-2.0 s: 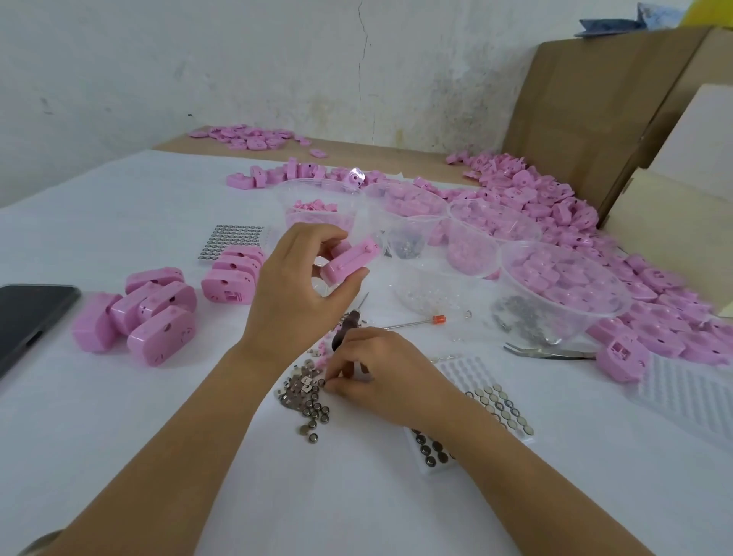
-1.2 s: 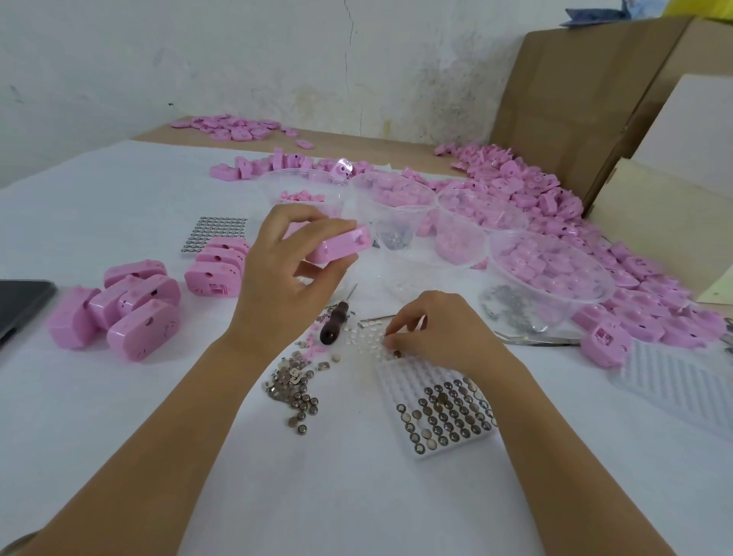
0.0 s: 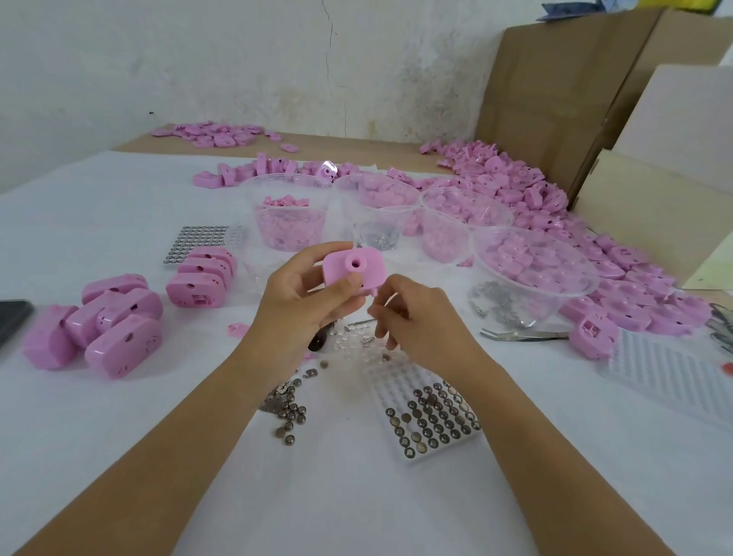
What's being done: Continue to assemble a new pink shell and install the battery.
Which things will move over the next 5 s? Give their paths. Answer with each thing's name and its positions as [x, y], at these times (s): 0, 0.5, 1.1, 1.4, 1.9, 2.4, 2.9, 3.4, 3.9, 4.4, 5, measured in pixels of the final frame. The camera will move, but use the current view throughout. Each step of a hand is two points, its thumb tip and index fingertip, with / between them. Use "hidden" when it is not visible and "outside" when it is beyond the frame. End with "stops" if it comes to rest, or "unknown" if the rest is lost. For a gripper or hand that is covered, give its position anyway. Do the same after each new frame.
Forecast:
pink plastic toy camera shell: [354, 268] [356, 269] [363, 277] [369, 277] [366, 280] [355, 273] [362, 276] [362, 281] [342, 271] [353, 261] [351, 259]
left hand: [359, 280]/[357, 246] [358, 277]/[350, 246] [368, 294]/[362, 257] [373, 296]/[370, 264] [378, 296]/[375, 268] [369, 274]/[361, 260] [374, 285]/[365, 255] [375, 287]/[364, 264] [346, 261]/[343, 250] [363, 281]/[353, 242] [352, 274]/[341, 240]
right hand: [369, 308]/[374, 314] [387, 272]/[392, 261] [373, 285]/[382, 274] [383, 290]/[402, 265] [367, 289]/[374, 258] [368, 267]/[363, 247] [346, 289]/[352, 259] [361, 290]/[353, 269] [391, 295]/[382, 301] [382, 343]/[386, 343] [386, 299]/[385, 302]

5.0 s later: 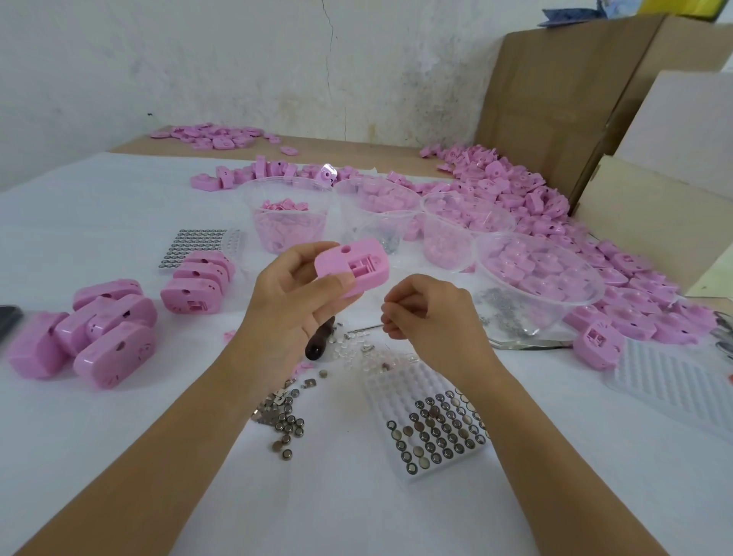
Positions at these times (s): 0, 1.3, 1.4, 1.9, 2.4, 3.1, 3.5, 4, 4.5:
pink plastic toy camera shell: [352, 266] [376, 306] [377, 312] [367, 298] [365, 311] [370, 294] [377, 281] [359, 294] [357, 300]
left hand: [353, 282]/[342, 246] [378, 312]/[374, 280] [379, 316]/[378, 286] [362, 303]/[365, 274] [361, 295]/[374, 286] [375, 281]/[370, 260] [377, 292]/[359, 259] [367, 256]/[389, 285] [353, 266]/[392, 293]
right hand: [387, 306]/[386, 309] [378, 297]/[387, 271] [380, 302]/[386, 274] [374, 305]/[375, 271] [373, 310]/[368, 281] [382, 289]/[373, 267] [399, 276]/[383, 254] [365, 309]/[372, 289] [358, 307]/[368, 289]

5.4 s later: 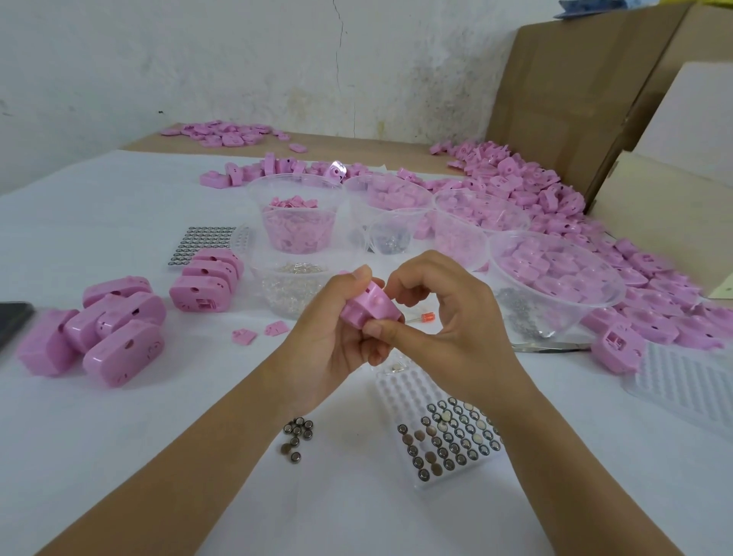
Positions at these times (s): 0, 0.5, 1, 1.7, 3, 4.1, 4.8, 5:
pink plastic toy camera shell: [370, 307] [353, 287] [352, 285] [342, 285] [331, 325] [346, 290] [334, 263] [331, 262]
left hand: [378, 273]/[400, 311] [357, 255]/[383, 285] [323, 238]/[368, 260] [356, 259]/[364, 265] [340, 248]/[332, 306] [348, 236]/[351, 269] [328, 245]/[332, 241] [324, 243]/[326, 244]
right hand: [366, 322]/[386, 303] [385, 281]/[390, 279] [400, 342]/[389, 348] [378, 317]/[377, 322] [326, 325]/[359, 348] [344, 290]/[357, 319] [321, 376]/[319, 378] [324, 370]/[316, 374]

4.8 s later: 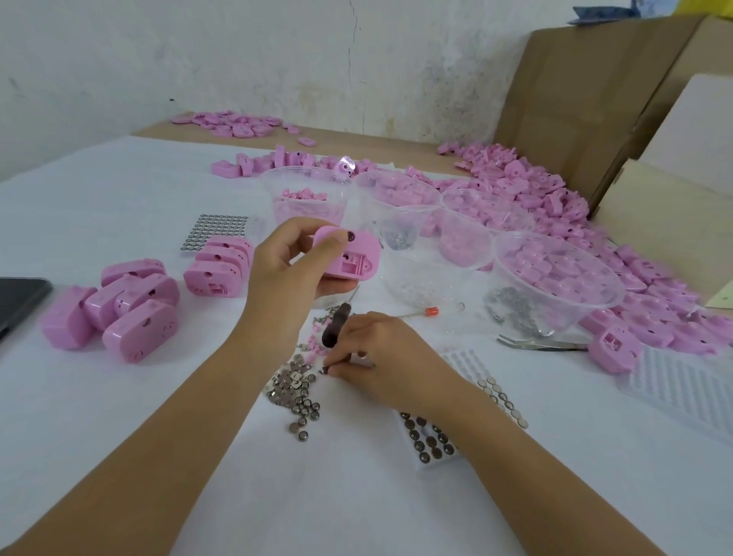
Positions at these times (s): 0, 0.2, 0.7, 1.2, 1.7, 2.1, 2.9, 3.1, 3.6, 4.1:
pink plastic toy camera shell: [347, 253] [344, 252] [340, 243] [335, 242] [330, 238] [330, 240] [338, 247] [337, 247] [339, 250] [364, 299]
left hand: [341, 236]/[346, 231] [337, 234]/[340, 234] [329, 219]/[327, 230] [317, 210]/[324, 230] [310, 206]/[317, 225] [309, 208]/[317, 225] [317, 214]/[324, 232] [320, 216]/[325, 234] [323, 218]/[327, 239] [360, 267]/[381, 280]
right hand: [328, 362]/[326, 364] [331, 356]/[323, 360] [327, 356]/[318, 353] [318, 366]/[310, 366] [379, 324]/[362, 322] [387, 333]/[365, 330] [438, 338]/[411, 336] [451, 337]/[420, 332] [435, 344]/[407, 335] [417, 288]/[421, 244]

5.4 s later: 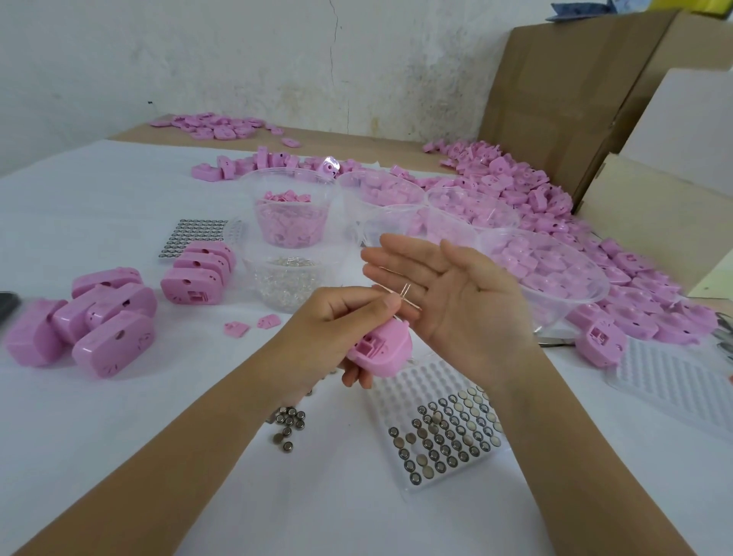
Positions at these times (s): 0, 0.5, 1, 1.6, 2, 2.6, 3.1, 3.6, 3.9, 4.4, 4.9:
pink plastic toy camera shell: [380, 345] [378, 330] [372, 313] [363, 307] [344, 281] [322, 252] [341, 261] [312, 229] [320, 235] [340, 255] [344, 261]
awl with dark wooden handle: [314, 333] [314, 333] [314, 333] [314, 333] [314, 333] [314, 333] [318, 346] [365, 307] [419, 291] [425, 334] [424, 329]
small clear LED with wire legs: [404, 291] [386, 283] hidden hidden hidden hidden hidden hidden hidden hidden hidden
left hand: [401, 298]/[423, 317] [381, 277]/[405, 308] [361, 302]/[393, 299] [362, 313]/[383, 297] [360, 277]/[365, 260] [339, 254]/[334, 219] [364, 273]/[352, 229] [337, 238]/[319, 198] [336, 246]/[327, 201] [358, 270]/[351, 225] [361, 273]/[356, 228]
right hand: [435, 240]/[376, 242] [401, 278]/[385, 275] [374, 296]/[374, 294] [387, 275]/[367, 283] [408, 294]/[401, 306] [349, 327]/[318, 311] [332, 342]/[308, 325] [355, 299]/[370, 291] [400, 264]/[411, 253] [384, 288]/[380, 272] [381, 287]/[376, 284]

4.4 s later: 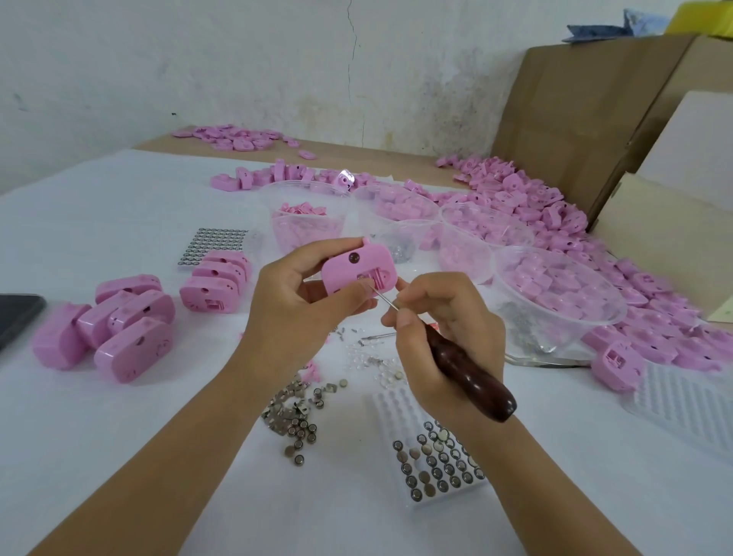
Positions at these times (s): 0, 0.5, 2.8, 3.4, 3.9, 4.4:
pink plastic toy camera shell: [359, 271] [362, 276] [359, 279] [360, 284] [365, 325] [349, 407]
awl with dark wooden handle: [457, 363] [455, 356] [460, 374] [455, 368] [479, 313] [425, 401]
left hand: [375, 286]/[370, 242] [378, 288]/[375, 244] [370, 289]/[375, 256] [373, 287]/[374, 261] [388, 368]/[371, 309] [358, 443]/[351, 383]
right hand: [401, 304]/[398, 289] [398, 303]/[393, 300] [360, 293]/[375, 316] [406, 302]/[416, 321] [392, 301]/[413, 299] [368, 424]/[378, 391]

